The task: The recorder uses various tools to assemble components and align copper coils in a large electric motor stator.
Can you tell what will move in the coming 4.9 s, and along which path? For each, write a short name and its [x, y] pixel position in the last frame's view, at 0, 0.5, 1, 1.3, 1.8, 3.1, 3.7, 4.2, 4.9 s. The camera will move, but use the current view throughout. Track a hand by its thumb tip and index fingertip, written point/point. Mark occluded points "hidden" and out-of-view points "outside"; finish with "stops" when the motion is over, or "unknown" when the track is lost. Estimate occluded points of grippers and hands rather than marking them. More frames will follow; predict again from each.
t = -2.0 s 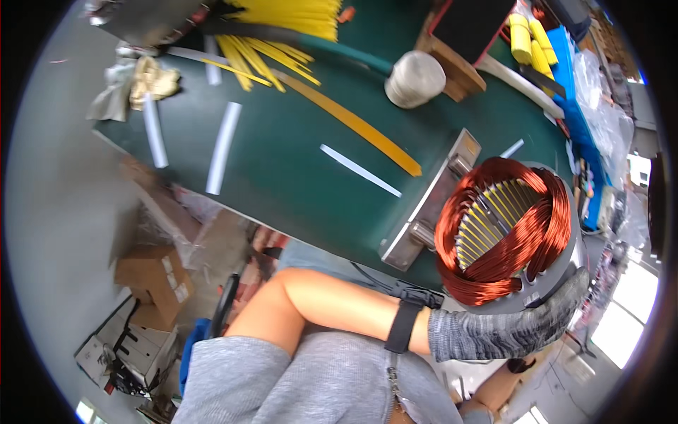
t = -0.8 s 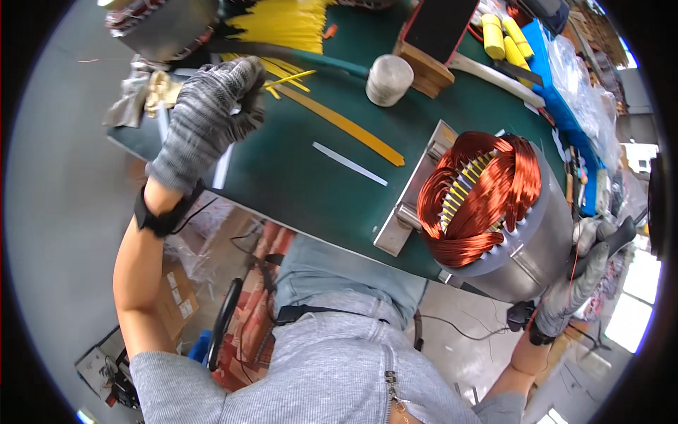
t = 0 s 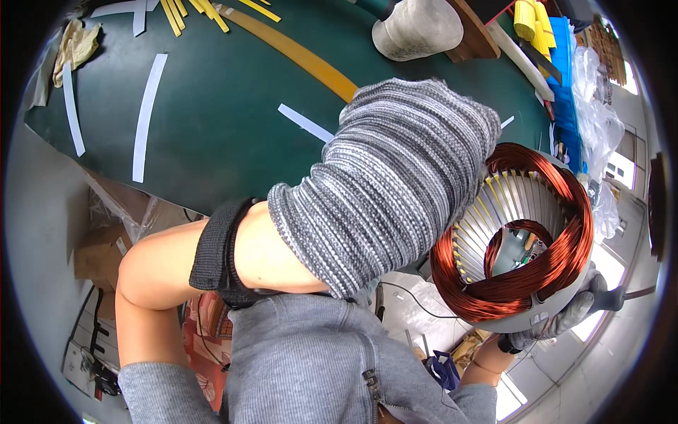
copper-wound motor stator: [513, 235] [515, 236] [514, 237] [514, 240] [512, 234] [499, 229] [509, 228] [464, 198] [500, 210]
metal roller stand: [432, 192] [432, 192] [432, 192] [432, 192] [432, 192] [432, 192] [432, 192] [432, 192] [440, 218]
thin yellow slot wedge: [489, 185] [489, 186] [492, 187] hidden hidden [481, 185] [486, 205] hidden hidden
flat amber pushing stick: [307, 60] [307, 60] [307, 60] [307, 60] [307, 60] [364, 69] [383, 67] [376, 86] hidden
dark-handled metal blade tool: [622, 297] [621, 301] [621, 302] [621, 305] [619, 304] [615, 303] [618, 297] [563, 265] [536, 213]
left hand: [479, 179]/[462, 150] [492, 190]/[474, 156] [491, 187]/[472, 152] [489, 191]/[469, 156] [477, 166]/[459, 132] [412, 130]/[433, 117] [453, 169]/[443, 157] [364, 109]/[407, 79] [336, 203]/[329, 186]
right hand: [578, 297]/[592, 275] [582, 293]/[590, 273] [581, 303]/[594, 274] [578, 300]/[588, 273] [581, 300]/[591, 269] [582, 288]/[578, 278] [580, 285]/[580, 277] [545, 255]/[556, 244] [513, 194]/[525, 181]

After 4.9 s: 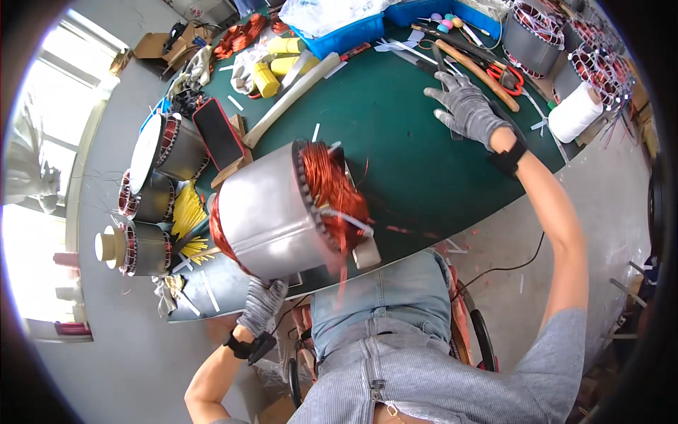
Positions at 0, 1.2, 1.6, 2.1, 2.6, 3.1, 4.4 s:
copper-wound motor stator: [284, 210] [352, 153] [352, 153] [353, 139] [353, 140] [357, 165] [343, 161]
metal roller stand: [344, 228] [372, 210] [372, 210] [372, 210] [378, 220] [410, 213] [359, 208]
dark-handled metal blade tool: [466, 87] [487, 104] stops
thick wooden stick: [479, 74] [479, 74] [479, 74] [479, 74] [479, 74] [479, 74] [249, 254]
left hand: [285, 275]/[287, 270] [314, 259]/[310, 253] [343, 206]/[308, 169] [338, 172]/[290, 127] [348, 185]/[331, 167] [379, 243]/[346, 229] [243, 298]/[249, 287]
right hand: [439, 111]/[432, 90] [478, 176]/[474, 171] [462, 169]/[476, 136] [391, 153]/[411, 104] [395, 156]/[419, 117] [347, 82]/[344, 84] [302, 312]/[283, 293]

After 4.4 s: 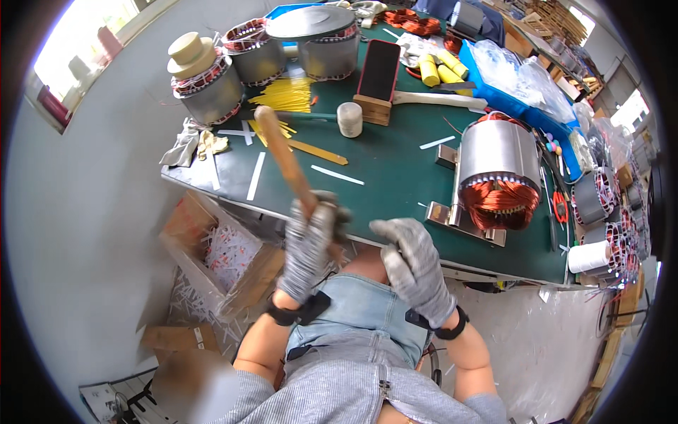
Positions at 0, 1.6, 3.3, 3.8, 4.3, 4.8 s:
copper-wound motor stator: [499, 170] [499, 170] [499, 170] [499, 170] [499, 170] [493, 156]
thick wooden stick: [297, 180] [464, 259] [427, 258] [458, 264] [456, 263] [519, 176]
white mallet with teal handle: [312, 116] [555, 241] [520, 285] [625, 327] [549, 291] [510, 217]
left hand: [326, 205]/[332, 201] [462, 307]/[466, 298] [435, 270]/[426, 283] [455, 269]/[457, 290] [448, 268]/[445, 290] [502, 172]/[512, 144]
right hand: [387, 253]/[380, 225] [542, 247]/[537, 244] [517, 293]/[508, 298] [597, 315]/[592, 312] [525, 296]/[522, 294] [489, 205]/[503, 202]

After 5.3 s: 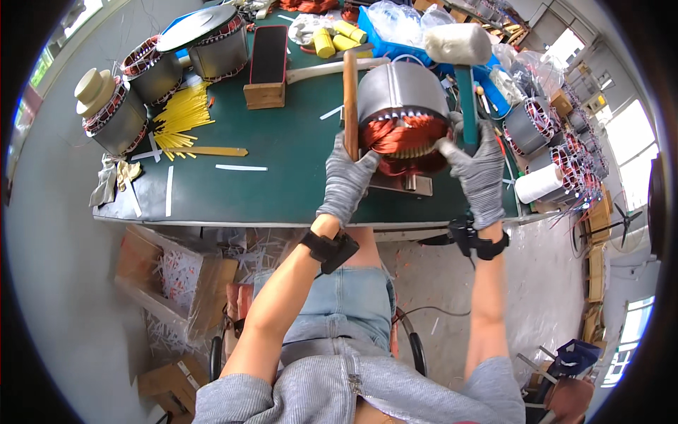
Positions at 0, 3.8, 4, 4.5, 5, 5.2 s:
copper-wound motor stator: [403, 117] [391, 110] [391, 110] [391, 110] [391, 110] [395, 104]
thick wooden stick: [351, 122] [379, 215] [370, 216] [379, 223] [387, 177] [428, 114]
white mallet with teal handle: [468, 117] [578, 256] [476, 223] [549, 220] [458, 199] [434, 169]
left hand: [375, 149]/[351, 128] [380, 225]/[387, 249] [371, 224]/[378, 250] [363, 228]/[371, 253] [360, 183]/[360, 156] [398, 123]/[400, 95]
right hand: [442, 142]/[459, 123] [524, 245]/[508, 238] [467, 234]/[468, 230] [536, 230]/[517, 226] [435, 197]/[440, 197] [410, 160]/[421, 156]

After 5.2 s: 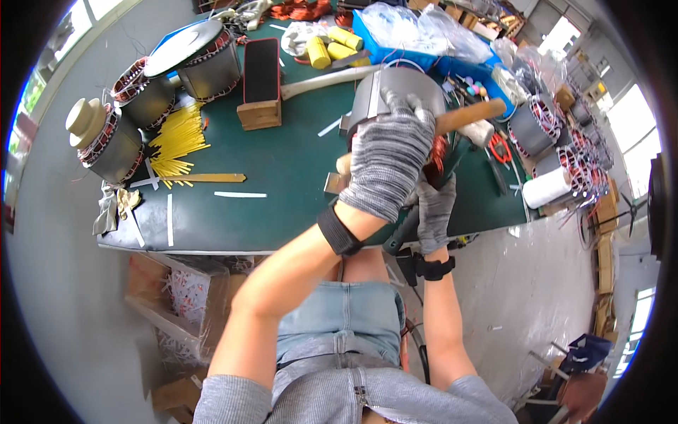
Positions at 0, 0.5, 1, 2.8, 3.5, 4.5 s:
thick wooden stick: [432, 127] [337, 158] [403, 240] [342, 226] [403, 236] [330, 242]
white mallet with teal handle: [440, 182] [505, 154] [631, 231] [523, 276] [561, 225] [482, 230]
left hand: [400, 139]/[401, 108] [347, 178]/[340, 168] [401, 254]/[412, 266] [339, 225]/[341, 252] [394, 244]/[410, 260] [347, 268]/[350, 274]
right hand: [414, 174]/[426, 169] [489, 169]/[486, 164] [618, 246]/[611, 235] [489, 284]/[475, 259] [543, 222]/[544, 208] [476, 231]/[482, 231]

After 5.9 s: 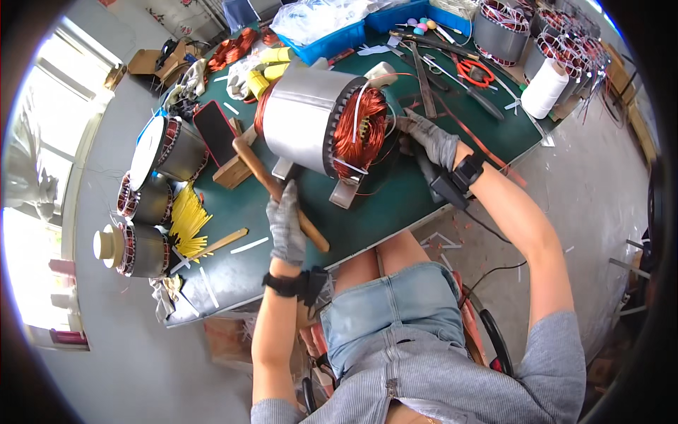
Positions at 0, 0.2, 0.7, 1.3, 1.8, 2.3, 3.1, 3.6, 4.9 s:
copper-wound motor stator: [321, 120] [322, 119] [319, 113] [319, 113] [319, 113] [319, 113] [319, 113] [326, 107] [316, 111]
metal roller stand: [323, 178] [337, 169] [349, 148] stops
thick wooden stick: [280, 195] [272, 160] [275, 238] [377, 208] [371, 209] [380, 214] [258, 155] [313, 91] [369, 202]
white mallet with teal handle: [408, 132] [413, 147] [456, 191] hidden [437, 176] [438, 180] [457, 111] [396, 101] [592, 81]
left hand: [293, 183]/[294, 181] [282, 151]/[287, 155] [286, 226]/[303, 226] [379, 214]/[403, 224] [369, 213]/[392, 232] [380, 218]/[406, 232] [321, 181]/[276, 162] [314, 133]/[289, 91] [379, 210]/[402, 217]
right hand: [399, 130]/[390, 119] [399, 139]/[396, 137] [454, 186]/[447, 192] [616, 128]/[604, 136] [463, 204]/[454, 185] [463, 188]/[460, 169] [455, 117]/[438, 111] [390, 104]/[380, 94] [531, 119]/[520, 106]

